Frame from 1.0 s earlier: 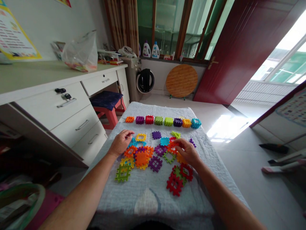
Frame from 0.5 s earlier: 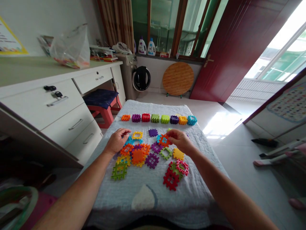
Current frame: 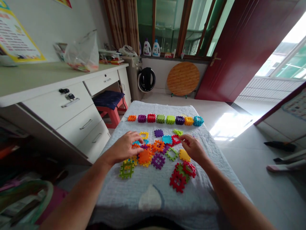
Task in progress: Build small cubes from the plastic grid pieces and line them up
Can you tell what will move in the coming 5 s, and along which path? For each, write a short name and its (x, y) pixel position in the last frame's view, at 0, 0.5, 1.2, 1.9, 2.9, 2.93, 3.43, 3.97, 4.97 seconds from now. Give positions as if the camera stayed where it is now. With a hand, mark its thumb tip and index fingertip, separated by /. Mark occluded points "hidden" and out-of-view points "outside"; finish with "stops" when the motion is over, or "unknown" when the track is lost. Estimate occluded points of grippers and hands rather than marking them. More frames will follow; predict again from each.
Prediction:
solid orange square piece: (145, 157) (152, 155) (159, 146) (161, 146) (162, 146) (162, 146) (135, 119) (133, 115) (134, 116)
left hand: (142, 149)/(143, 145) (151, 162)/(150, 149) (158, 153)/(163, 143) (157, 149)/(166, 145) (159, 151)/(163, 146) (159, 151)/(163, 146) (139, 128)/(141, 119) (131, 120)/(134, 115) (130, 122)/(135, 119)

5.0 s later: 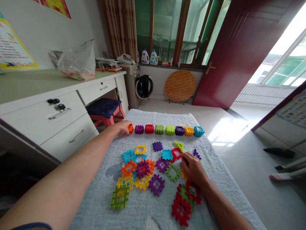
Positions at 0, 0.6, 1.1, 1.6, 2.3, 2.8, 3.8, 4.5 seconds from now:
purple grid piece: (142, 169) (142, 169) (142, 169) (142, 169) (142, 169) (144, 168) (163, 165) (164, 168)
left hand: (126, 134)/(131, 129) (127, 134)/(132, 130) (126, 135)/(133, 123) (129, 164)/(131, 161) (126, 160)/(131, 159) (146, 177)/(145, 164) (161, 170)/(168, 150) (162, 176)/(168, 160)
right hand: (184, 161)/(178, 159) (183, 160)/(178, 159) (183, 160)/(179, 159) (183, 160)/(179, 158) (183, 161)/(179, 159) (183, 161)/(178, 160) (175, 170)/(173, 157) (170, 179)/(167, 159)

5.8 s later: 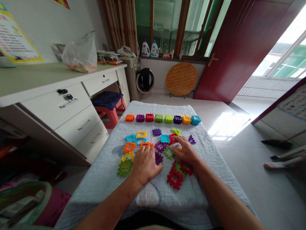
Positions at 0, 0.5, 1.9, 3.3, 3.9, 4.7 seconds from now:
purple grid piece: (158, 157) (159, 154) (140, 115) stops
purple grid piece: (158, 159) (159, 156) (140, 116) stops
left hand: (160, 162)/(154, 153) (162, 161)/(156, 151) (139, 118)/(142, 114) (138, 118)/(142, 109) (130, 142)/(133, 136) (126, 142)/(129, 140)
right hand: (174, 148)/(170, 138) (174, 148)/(171, 139) (177, 148)/(172, 137) (177, 148)/(173, 137) (178, 145)/(174, 139) (169, 147)/(166, 143)

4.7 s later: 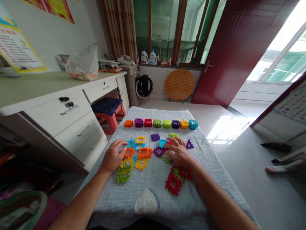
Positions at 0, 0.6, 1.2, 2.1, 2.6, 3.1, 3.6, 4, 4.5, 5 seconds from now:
purple grid piece: (159, 151) (159, 151) (158, 146) (159, 152) (159, 160) stops
solid dark purple square piece: (155, 137) (155, 137) (155, 137) (155, 137) (155, 137) (155, 137) (155, 137) (155, 137) (157, 138) (176, 122)
red square frame piece: (170, 143) (173, 144) (177, 144) stops
left hand: (125, 147)/(128, 145) (152, 154)/(155, 149) (156, 152)/(161, 142) (155, 159)/(162, 149) (157, 166)/(160, 151) (157, 142)/(158, 137) (156, 141)/(158, 130) (131, 138)/(131, 133) (132, 143)/(132, 140) (132, 143)/(133, 140)
right hand: (168, 152)/(164, 148) (170, 148)/(169, 145) (175, 147)/(173, 141) (174, 146)/(172, 141) (178, 144)/(176, 141) (178, 144)/(176, 142) (178, 146)/(175, 143) (171, 149)/(169, 145) (159, 142)/(158, 135) (180, 124)/(178, 121)

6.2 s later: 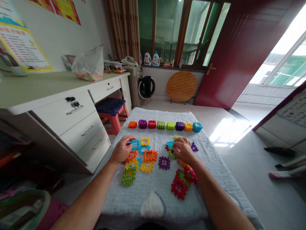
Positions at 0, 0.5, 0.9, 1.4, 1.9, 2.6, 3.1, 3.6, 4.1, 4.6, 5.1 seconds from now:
solid blue square piece: (170, 145) (170, 145) (170, 145) (169, 142) (172, 147) (173, 147) (163, 144) (160, 145) (177, 132) (198, 124) (197, 125)
blue grid piece: (135, 144) (134, 143) (135, 144) (134, 143) (134, 142) (161, 147) (160, 147) (160, 147) (177, 134) (198, 125) (197, 126)
green square frame piece: (173, 154) (173, 161) stops
left hand: (131, 145)/(136, 139) (131, 142)/(133, 138) (131, 147)/(136, 140) (132, 145)/(136, 141) (131, 143)/(133, 137) (152, 143)/(158, 137) (133, 142)/(136, 139) (134, 142)/(137, 140) stops
right hand: (174, 149)/(172, 149) (175, 148)/(172, 147) (175, 151)/(170, 149) (175, 144)/(172, 143) (171, 150)/(170, 143) (173, 151)/(170, 142) (163, 149)/(161, 140) (160, 153)/(160, 141) (177, 138)/(174, 129) (201, 127)/(197, 121) (200, 128)/(195, 120)

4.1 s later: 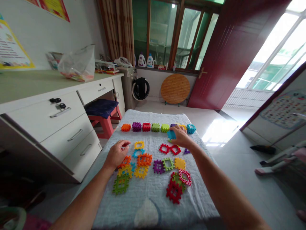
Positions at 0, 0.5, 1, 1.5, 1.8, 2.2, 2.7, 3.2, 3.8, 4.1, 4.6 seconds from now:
orange square frame piece: (145, 158) (145, 158) (145, 158) (145, 158) (145, 158) (145, 158) (145, 158) (148, 154) (151, 155) stops
solid blue square piece: (172, 134) (191, 126) stops
blue grid piece: (172, 136) (191, 127) stops
orange grid piece: (144, 162) (144, 162) (144, 162) (144, 162) (144, 162) (144, 162) (144, 162) (149, 164) (153, 166) stops
blue square frame piece: (138, 153) (138, 153) (138, 153) (138, 153) (138, 153) (138, 153) (136, 153) (135, 152) (132, 151) stops
green grid piece: (121, 184) (121, 184) (121, 184) (121, 184) (121, 184) (121, 184) (121, 184) (121, 184) (121, 184) (122, 184) (119, 161)
yellow square frame piece: (125, 171) (125, 171) (125, 171) (125, 171) (125, 171) (125, 171) (125, 171) (125, 171) (125, 171) (125, 171) (121, 159)
left hand: (128, 146)/(130, 144) (129, 147)/(130, 144) (129, 147)/(130, 145) (131, 148)/(133, 145) (135, 156)/(139, 149) (135, 158)/(139, 152) (136, 156)/(137, 156) (136, 146)/(136, 149) (128, 146)/(131, 143) (124, 189)/(131, 161) (122, 167)/(127, 155)
right hand: (172, 140)/(169, 131) (194, 129)/(191, 123) (193, 130)/(189, 122) (193, 131)/(190, 122) (187, 141)/(184, 129) (176, 150)/(173, 146) (178, 149)/(175, 146) stops

